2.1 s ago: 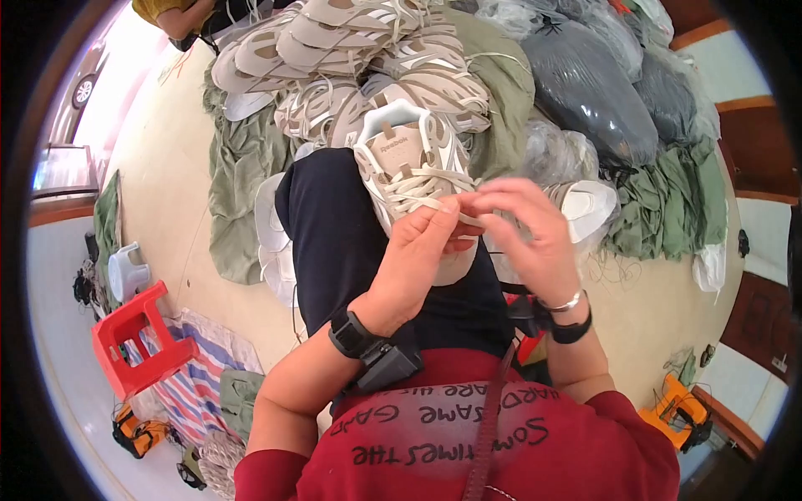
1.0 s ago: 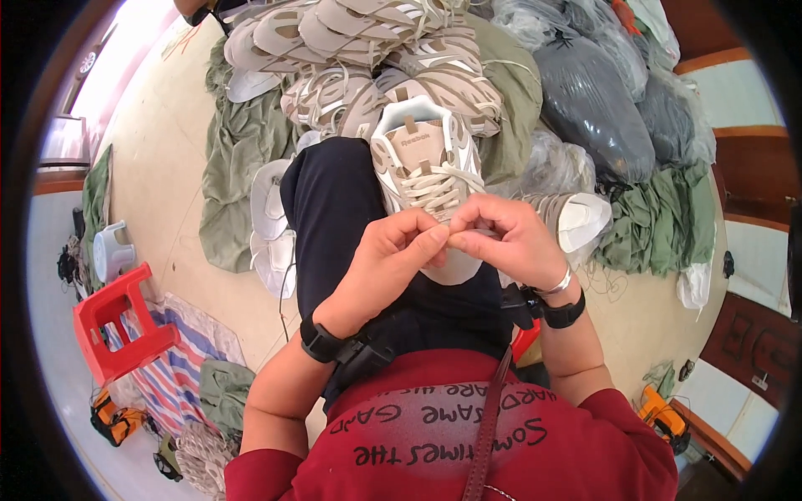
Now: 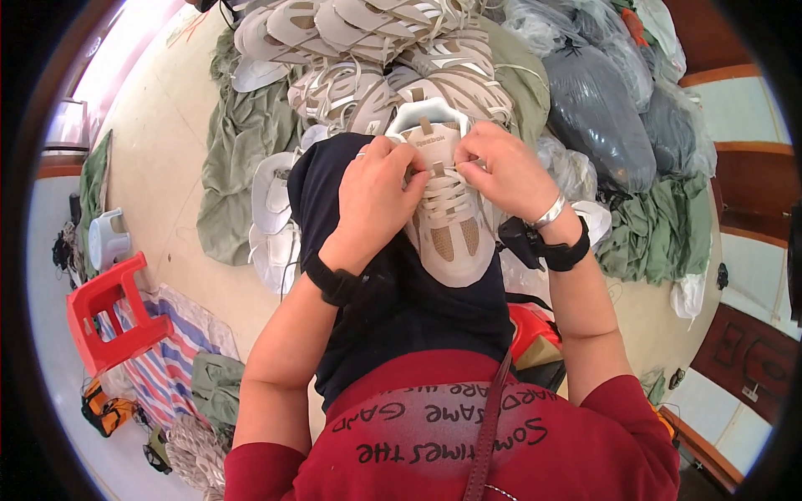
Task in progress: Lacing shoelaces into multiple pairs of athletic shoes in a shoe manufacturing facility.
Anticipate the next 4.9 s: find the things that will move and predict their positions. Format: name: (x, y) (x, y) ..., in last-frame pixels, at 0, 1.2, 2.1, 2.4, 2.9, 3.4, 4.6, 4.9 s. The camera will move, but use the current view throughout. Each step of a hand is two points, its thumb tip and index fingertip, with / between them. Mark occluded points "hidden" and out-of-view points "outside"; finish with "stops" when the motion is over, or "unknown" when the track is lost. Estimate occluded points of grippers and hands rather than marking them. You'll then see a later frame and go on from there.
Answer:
beige and white sneaker upper: (442, 193) (439, 190) (437, 192) (439, 192) (454, 193) (462, 195) (454, 191) (454, 190)
cream flat shoelace: (445, 195) (439, 187) (436, 187) (438, 189) (458, 193) (467, 192) (458, 188) (456, 188)
left hand: (420, 174)/(414, 168) (390, 171)/(383, 167) (215, 234)/(212, 230) (175, 300)/(173, 302) (242, 220)/(229, 200) (451, 179)/(442, 149) (217, 267)/(226, 263) (221, 264)/(227, 256)
right hand: (464, 165)/(469, 162) (505, 167)/(502, 152) (499, 204)/(500, 197) (505, 212)/(507, 210) (540, 205)/(533, 188) (500, 159)/(499, 143) (499, 201)/(502, 196) (502, 203)/(500, 194)

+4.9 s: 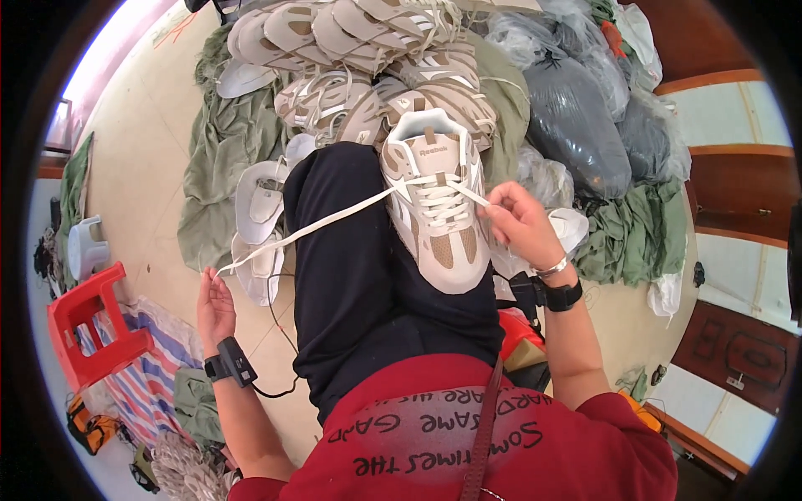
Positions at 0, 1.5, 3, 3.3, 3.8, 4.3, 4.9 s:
left hand: (203, 275)/(208, 267) (162, 287)/(165, 277) (376, 169)/(374, 169) (392, 185)/(386, 184) (399, 187)/(389, 193) (402, 181)/(425, 140) (393, 198)/(396, 182)
right hand: (490, 211)/(488, 202) (621, 265)/(618, 261) (479, 173)/(476, 158) (474, 169)/(471, 154) (475, 172)/(472, 158) (478, 170)/(470, 149) (478, 183)/(481, 170)

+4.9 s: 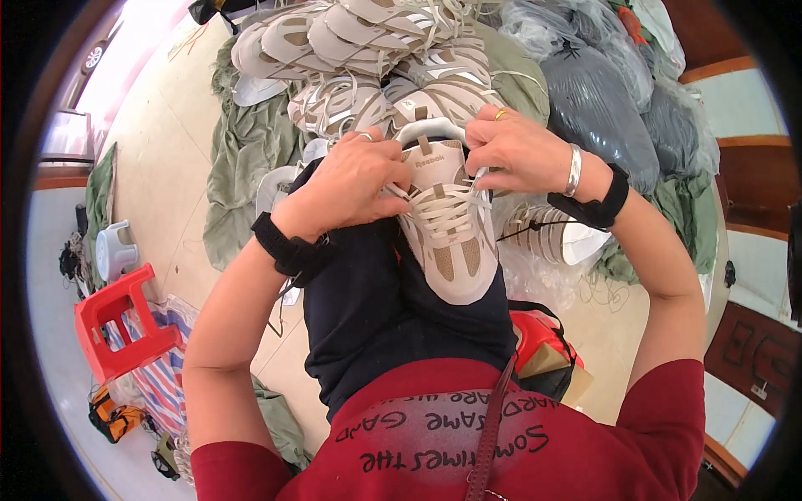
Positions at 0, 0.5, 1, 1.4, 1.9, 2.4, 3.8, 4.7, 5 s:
beige and white sneaker upper: (446, 210) (446, 211) (448, 187) (452, 193) (440, 212) stops
cream flat shoelace: (445, 208) (445, 212) (445, 180) (452, 186) (439, 213) (442, 207) (433, 209) stops
left hand: (398, 204)/(400, 188) (412, 193)/(404, 193) (384, 92)/(398, 100) (439, 162)/(431, 144) (433, 311)/(458, 275) (433, 310)/(458, 276) (378, 44)/(390, 46) (382, 187)/(379, 172) (371, 186)/(374, 169)
right hand: (486, 185)/(488, 172) (465, 179)/(472, 176) (448, 31)/(436, 41) (411, 92)/(406, 108) (410, 135)/(392, 142) outside (407, 106)/(399, 135) (434, 103)/(421, 126) (437, 102)/(422, 125)

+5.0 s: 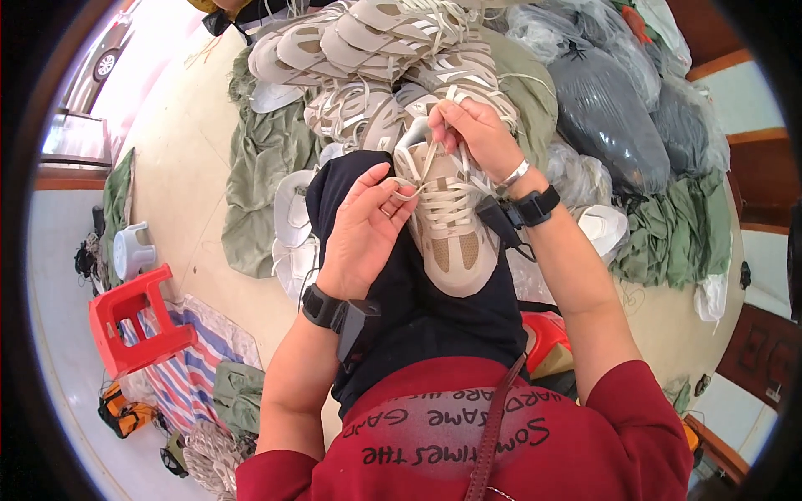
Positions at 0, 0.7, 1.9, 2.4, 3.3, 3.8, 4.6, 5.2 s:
left hand: (383, 183)/(386, 167) (432, 254)/(444, 228) (398, 192)/(398, 177) (414, 202)/(414, 187) (422, 211)/(424, 204) (454, 247)/(464, 232) (484, 277)/(491, 261) (412, 128)/(411, 112)
right hand: (445, 103)/(431, 126) (443, 97)/(430, 115) (499, 49)/(472, 56) (499, 49)/(469, 57) (493, 50)/(466, 59) (480, 31)/(459, 41) outside/(428, 14) outside/(406, 8)

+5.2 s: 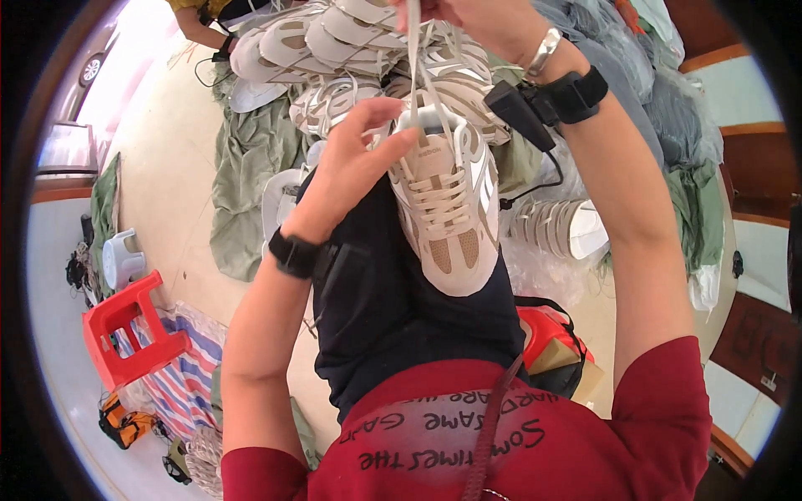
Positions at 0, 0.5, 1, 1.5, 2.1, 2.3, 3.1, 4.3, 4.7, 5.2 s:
beige and white sneaker upper: (442, 200) (443, 204) (443, 204) (442, 224) (429, 225) (435, 214) (445, 200) stops
cream flat shoelace: (439, 198) (439, 200) (440, 211) (436, 218) (428, 219) (433, 208) (445, 198) stops
left hand: (403, 127)/(401, 109) (378, 92)/(415, 121) (452, 98)/(487, 125) (465, 119)/(498, 122) (248, 134)/(276, 103) (171, 227)/(177, 192) (186, 295)/(184, 277) (385, 197)/(400, 193) (380, 195)/(386, 180) (393, 184)/(394, 176)
right hand: outside (457, 121)/(457, 113) (479, 169)/(464, 154) (441, 172)/(417, 157) (616, 205)/(603, 229) (701, 233)/(693, 233) (662, 253)/(656, 248) (480, 171)/(485, 192) (479, 165)/(491, 179) (471, 165)/(485, 174)

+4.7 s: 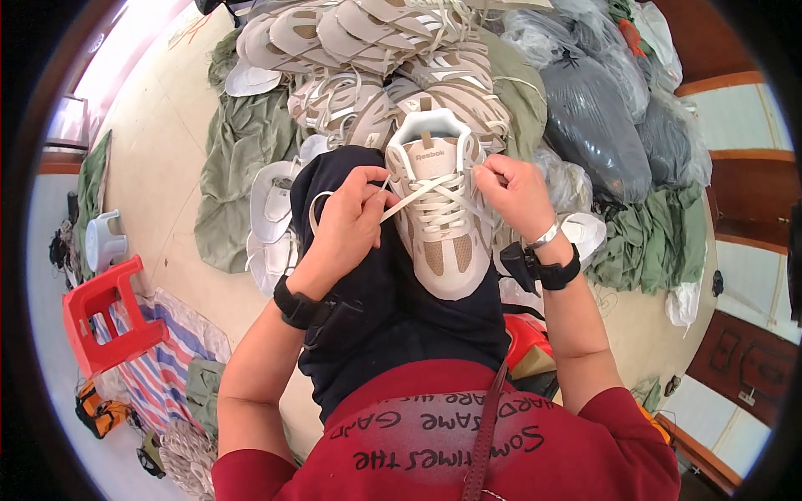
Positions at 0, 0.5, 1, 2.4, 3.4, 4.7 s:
beige and white sneaker upper: (440, 203) (439, 205) (440, 203) (435, 222) (436, 225) (437, 203)
cream flat shoelace: (439, 200) (438, 200) (438, 198) (430, 218) (433, 218) (429, 196)
left hand: (379, 193)/(386, 178) (393, 183)/(395, 174) (396, 177)/(393, 171) (401, 190)/(394, 187) (404, 190)/(399, 182) (442, 277)/(467, 249)
right hand: (479, 171)/(489, 186) (471, 170)/(484, 181) (471, 168)/(483, 179) (451, 185)/(459, 181) (410, 135)/(397, 134) (410, 110)/(396, 128)

